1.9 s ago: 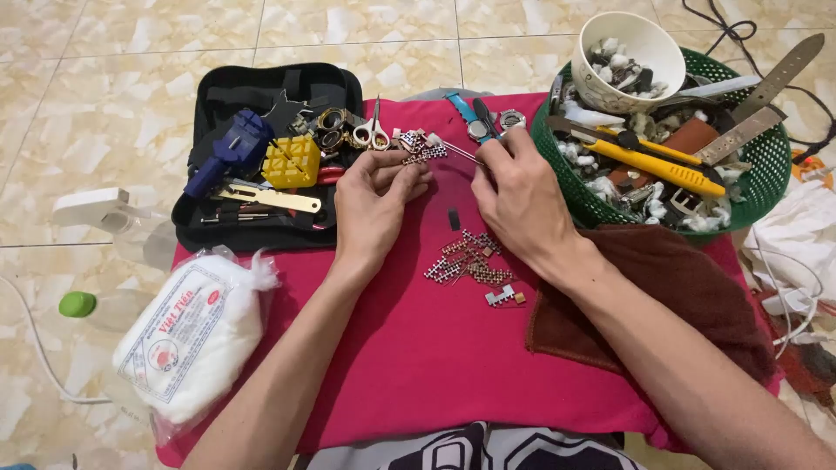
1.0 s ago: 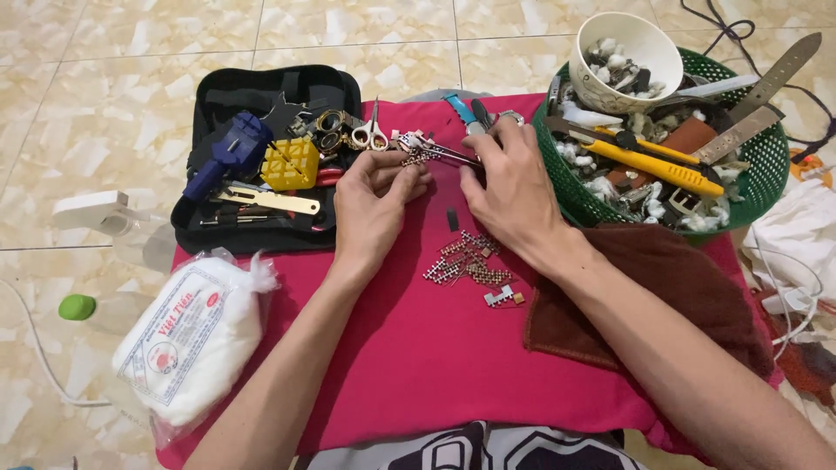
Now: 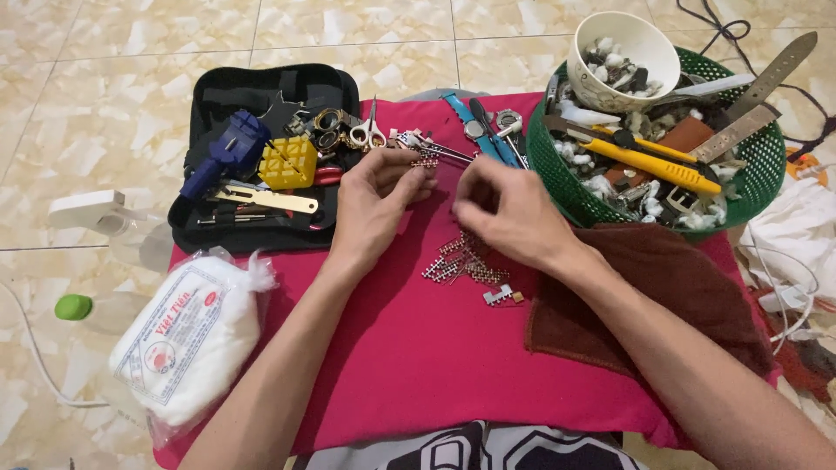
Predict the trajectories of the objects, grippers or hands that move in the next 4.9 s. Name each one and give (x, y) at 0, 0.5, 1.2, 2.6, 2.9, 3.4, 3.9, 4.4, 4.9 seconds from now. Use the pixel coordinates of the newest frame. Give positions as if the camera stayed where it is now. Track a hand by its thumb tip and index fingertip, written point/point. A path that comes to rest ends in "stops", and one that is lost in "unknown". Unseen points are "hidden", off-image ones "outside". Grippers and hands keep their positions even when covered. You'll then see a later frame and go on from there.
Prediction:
short metal watch band segment: (425, 163) (435, 174) (437, 179) stops
left hand: (418, 171)/(419, 159) (426, 180)/(430, 168) (429, 186)/(433, 175) (430, 187)/(434, 177) (430, 187)/(434, 177) (429, 188)/(433, 178) (434, 193)/(435, 182) stops
right hand: (464, 208)/(467, 198) (463, 176)/(466, 168) (458, 178)/(461, 168) (459, 175)/(476, 173) (459, 176)/(478, 173) (461, 172)/(482, 173) (460, 174)/(481, 171) stops

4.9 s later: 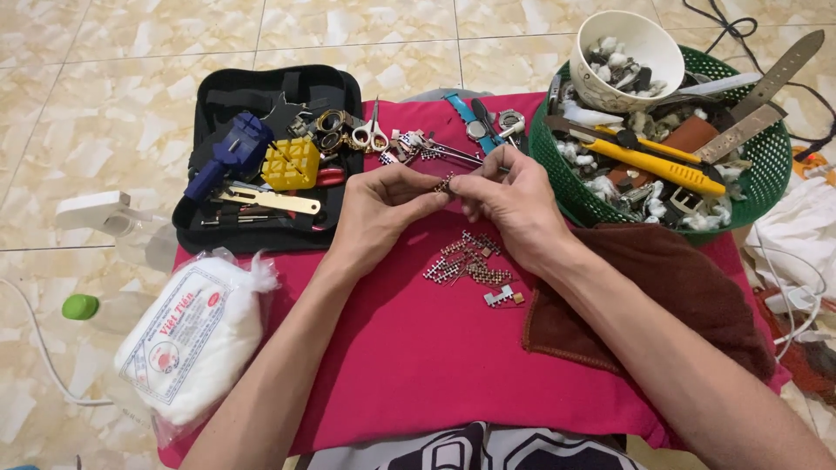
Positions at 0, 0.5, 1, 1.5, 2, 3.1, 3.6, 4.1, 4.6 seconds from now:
left hand: (438, 197)/(439, 185) (438, 198)/(438, 186) (438, 198)/(438, 187) (431, 185)/(438, 172) (429, 179)/(436, 164) (437, 197)/(445, 172) (437, 197)/(445, 175) (439, 195)/(445, 178) (437, 193)/(447, 171)
right hand: (459, 180)/(480, 175) (459, 181)/(478, 176) (458, 180)/(479, 176) (467, 175)/(472, 163) (455, 187)/(447, 176) (458, 184)/(457, 174) (463, 185)/(462, 172) (472, 174)/(474, 167) (469, 176)/(472, 170)

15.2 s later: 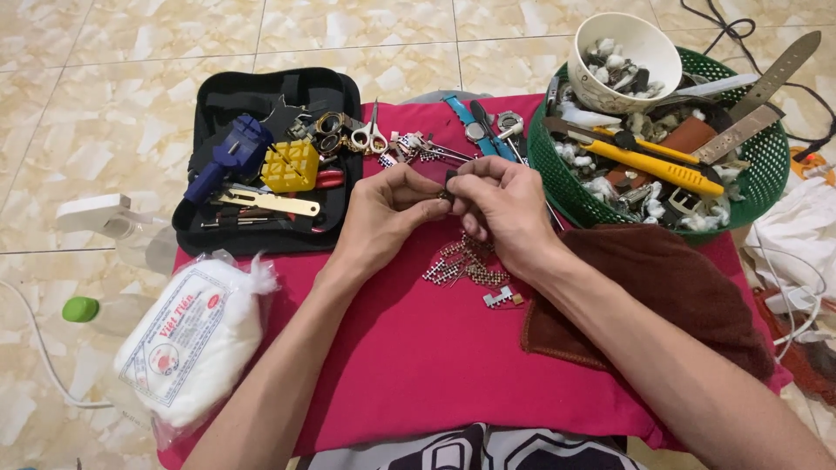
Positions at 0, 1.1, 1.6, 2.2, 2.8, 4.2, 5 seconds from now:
left hand: (440, 202)/(437, 192) (441, 204)/(436, 191) (440, 202)/(437, 191) (430, 186)/(429, 177) (431, 186)/(440, 172) (442, 208)/(445, 180) (440, 211)/(442, 187)
right hand: (455, 180)/(455, 181) (457, 176)/(458, 179) (458, 179)/(458, 178) (467, 177)/(471, 172) (461, 183)/(465, 179) (458, 189)/(470, 184) (457, 190)/(470, 186)

